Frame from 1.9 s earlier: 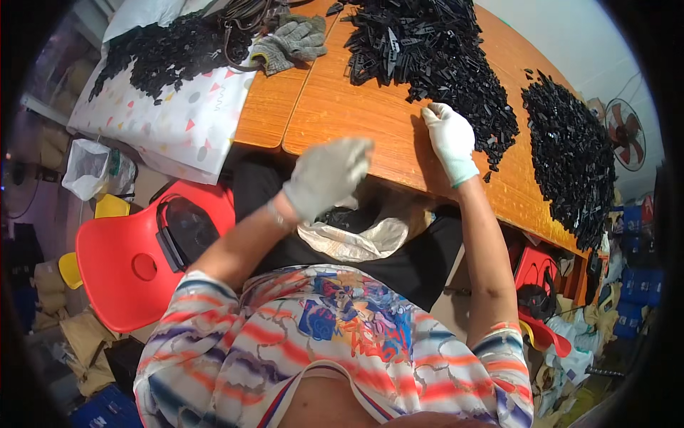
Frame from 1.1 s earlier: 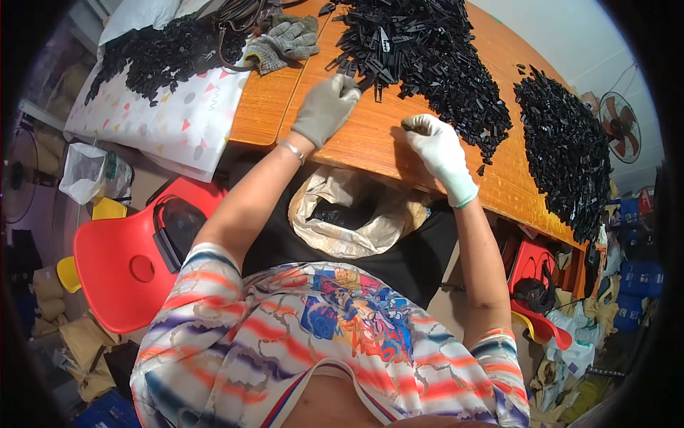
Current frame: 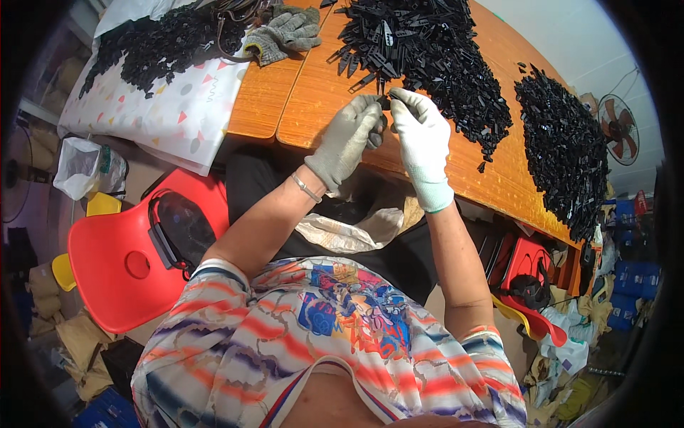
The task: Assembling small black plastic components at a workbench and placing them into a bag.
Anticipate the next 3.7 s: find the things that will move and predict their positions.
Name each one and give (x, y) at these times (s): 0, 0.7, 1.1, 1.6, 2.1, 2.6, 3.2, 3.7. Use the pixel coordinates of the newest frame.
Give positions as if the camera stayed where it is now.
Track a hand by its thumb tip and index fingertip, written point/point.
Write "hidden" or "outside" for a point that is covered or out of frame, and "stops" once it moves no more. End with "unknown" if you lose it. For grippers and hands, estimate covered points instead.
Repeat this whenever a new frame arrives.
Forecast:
long black plastic clip piece: (383, 103) (381, 107) (387, 107) (395, 108) (384, 162) hidden hidden hidden
small black plastic insert: (389, 101) (387, 108) (393, 105) (401, 102) (389, 159) hidden hidden hidden
long black plastic clip piece: (362, 82) (362, 82) (362, 82) (362, 82) (362, 82) (362, 82) (377, 97) (364, 103)
small black plastic insert: hidden hidden hidden hidden hidden (405, 86) (397, 84) (387, 86)
left hand: (376, 106)/(386, 108) (377, 109)/(383, 111) (376, 107)/(380, 121) (388, 110)/(392, 115) (372, 165)/(376, 170) (357, 98)/(352, 86) (360, 95)/(359, 86) (355, 81)/(370, 83)
right hand: (395, 102)/(395, 91) (385, 112)/(390, 104) (379, 118)/(384, 114) (422, 101)/(409, 103) (391, 139)/(390, 147) (403, 87)/(406, 81) (397, 86)/(400, 85) (392, 88)/(386, 86)

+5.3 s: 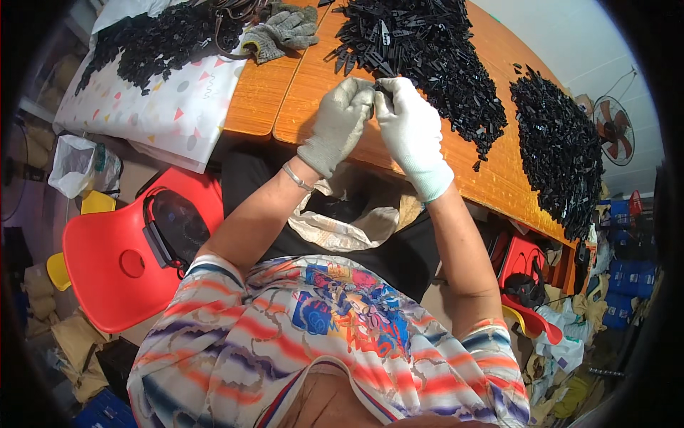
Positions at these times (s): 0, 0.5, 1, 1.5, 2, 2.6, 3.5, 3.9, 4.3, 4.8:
long black plastic clip piece: (377, 90) (379, 97) (380, 103) (376, 144) hidden hidden hidden hidden hidden hidden
small black plastic insert: (385, 92) (386, 95) (387, 98) (379, 144) hidden hidden hidden hidden hidden hidden
long black plastic clip piece: hidden hidden (383, 86) (383, 86) (383, 86) (380, 103) (383, 96) (393, 107) (388, 115) (389, 117)
small black plastic insert: hidden hidden hidden hidden (414, 89) (405, 101) (405, 96) (401, 99) (394, 111) (395, 113)
left hand: (370, 90)/(377, 92) (367, 91)/(370, 104) (371, 103)/(375, 106) (373, 150)/(372, 151) (374, 84)/(384, 81) (372, 103)/(376, 94) (375, 94)/(380, 97) (382, 109)/(394, 116) (384, 116)/(391, 118) (375, 119)/(379, 129)
right hand: (379, 92)/(384, 84) (372, 102)/(379, 101) (403, 95)/(394, 99) (384, 144)/(383, 151) (415, 89)/(418, 87) (406, 106)/(407, 91) (413, 102)/(407, 95) (411, 107)/(406, 97) (398, 113)/(397, 104) (378, 130)/(384, 127)

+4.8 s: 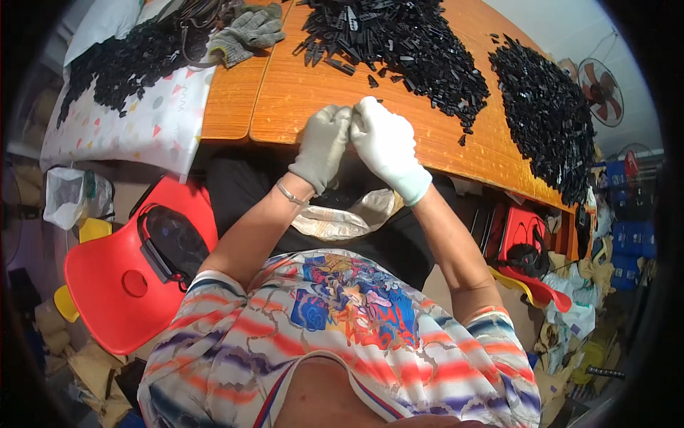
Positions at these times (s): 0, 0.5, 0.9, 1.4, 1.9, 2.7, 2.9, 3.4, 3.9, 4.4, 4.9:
long black plastic clip piece: (364, 103) (365, 104) (367, 111) (363, 127) hidden hidden hidden hidden hidden hidden hidden
long black plastic clip piece: (340, 66) (340, 66) (340, 66) (340, 66) (340, 66) (349, 67) (351, 68) (352, 79) (360, 82) (363, 83) (366, 87)
small black plastic insert: hidden hidden hidden (374, 104) (375, 106) (382, 108) (373, 99) (363, 83) (367, 78) (369, 80) (360, 88)
left hand: (350, 107)/(356, 116) (357, 110)/(362, 116) (355, 111)/(367, 115) (356, 125)/(373, 125) (344, 173)/(349, 159) (346, 70)/(335, 64) (349, 76)/(347, 68) (349, 80)/(361, 88) (356, 86)/(364, 92) (360, 88)/(365, 91) (354, 93)/(359, 98)
right hand: (355, 118)/(360, 114) (374, 102)/(375, 99) (381, 104)/(368, 116) (372, 119)/(366, 128) (378, 108)/(380, 108) (383, 114)/(383, 108) (385, 106)/(375, 98) (374, 84)/(370, 80) (374, 80)/(371, 73) (376, 80)/(375, 71) (362, 92)/(364, 85)

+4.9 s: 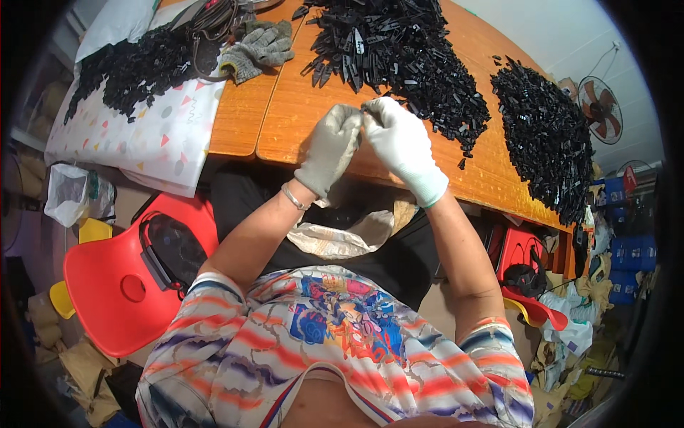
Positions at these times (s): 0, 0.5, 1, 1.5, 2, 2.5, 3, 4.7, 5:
woven sack: (347, 227) (347, 227) (347, 227) (347, 227) (347, 227) (347, 227) (339, 209) (346, 221) (345, 224)
small black plastic insert: (364, 110) (374, 112) (384, 114) hidden hidden hidden hidden hidden hidden
small black plastic insert: hidden hidden hidden hidden (373, 111) (381, 130) hidden hidden hidden
left hand: (359, 114)/(363, 120) (357, 104)/(361, 118) (363, 116)/(370, 119) (343, 203)/(347, 187) (347, 75)/(356, 71) (361, 92)/(364, 80) (363, 253)/(364, 241) (313, 196)/(309, 197) (314, 209)/(316, 205)
right hand: (367, 114)/(369, 107) (363, 114)/(366, 110) (383, 124)/(381, 117) (378, 135)/(379, 142) (375, 111)/(380, 110) (387, 132)/(382, 127) (404, 199)/(397, 194) (369, 252)/(374, 254) (361, 254)/(367, 251)

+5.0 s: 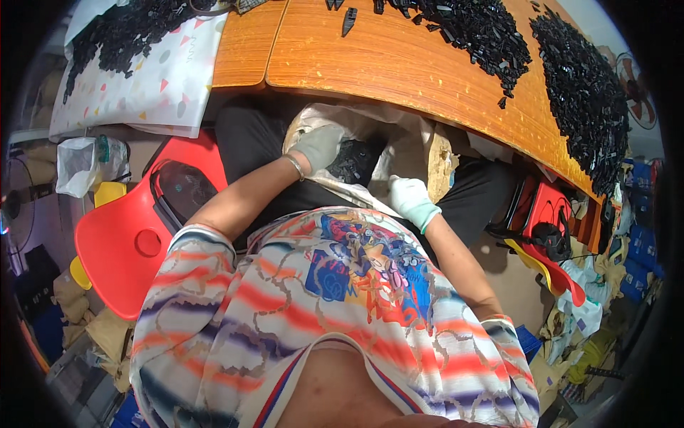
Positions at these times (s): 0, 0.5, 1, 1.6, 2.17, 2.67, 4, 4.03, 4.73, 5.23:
woven sack: (371, 158) (367, 157) (362, 160) (390, 172) (401, 161) (384, 161) (380, 158) (388, 159) (394, 162) (394, 162)
long black plastic clip piece: hidden hidden (297, 136) (368, 153) (470, 188) hidden hidden hidden (376, 130) (390, 100)
small black plastic insert: hidden hidden hidden hidden hidden hidden hidden hidden (395, 124) (404, 96)
left hand: (336, 142)/(339, 138) (309, 131)/(312, 118) (300, 137)/(301, 129) (391, 139)/(391, 129) (460, 192)/(473, 184) (343, 136)/(349, 124) (355, 134)/(351, 135) (359, 133)/(354, 133) (366, 114)/(386, 114) (389, 109)/(397, 107)
right hand: (387, 191)/(393, 189) (365, 199)/(377, 198) (429, 141)/(429, 134) (440, 152)/(436, 152) (427, 162)/(426, 158) (436, 150)/(435, 148) (409, 132)/(404, 126) (422, 133)/(417, 126) (406, 131)/(397, 123) (414, 99)/(406, 89)

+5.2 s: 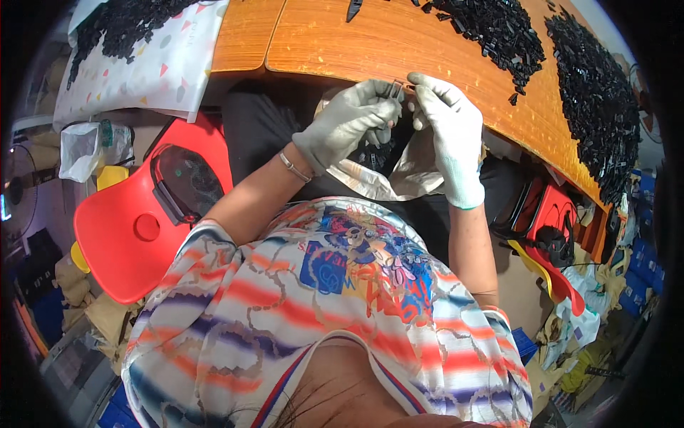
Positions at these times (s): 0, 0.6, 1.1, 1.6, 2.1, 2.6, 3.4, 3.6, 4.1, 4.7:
long black plastic clip piece: (394, 91) (402, 77) (406, 80) (413, 77) (420, 74) hidden hidden hidden hidden hidden
small black plastic insert: (409, 88) (414, 79) (412, 76) (399, 72) (426, 64) hidden hidden hidden hidden hidden
long black plastic clip piece: (354, 10) (354, 10) (354, 10) (354, 10) (354, 10) (354, 10) (377, 11) (382, 12) (396, 14) (405, 23)
small black plastic insert: hidden hidden hidden hidden hidden hidden (450, 25) (444, 25) (426, 29) (413, 20)
left hand: (393, 100)/(402, 98) (400, 80)/(411, 82) (401, 87)/(410, 86) (391, 78)/(403, 86) (410, 76)/(418, 78) (409, 106)/(417, 92) (350, 10)/(356, 4) (348, 12)/(355, 8) (398, 21)/(400, 18) (400, 27)/(407, 33)
right hand: (420, 91)/(412, 80) (432, 81)/(425, 71) (420, 80)/(416, 71) (400, 79)/(407, 71) (437, 67)/(430, 63) (414, 101)/(404, 111) (450, 29)/(458, 27) (448, 31)/(452, 29) (428, 33)/(430, 32) (416, 23)/(418, 16)

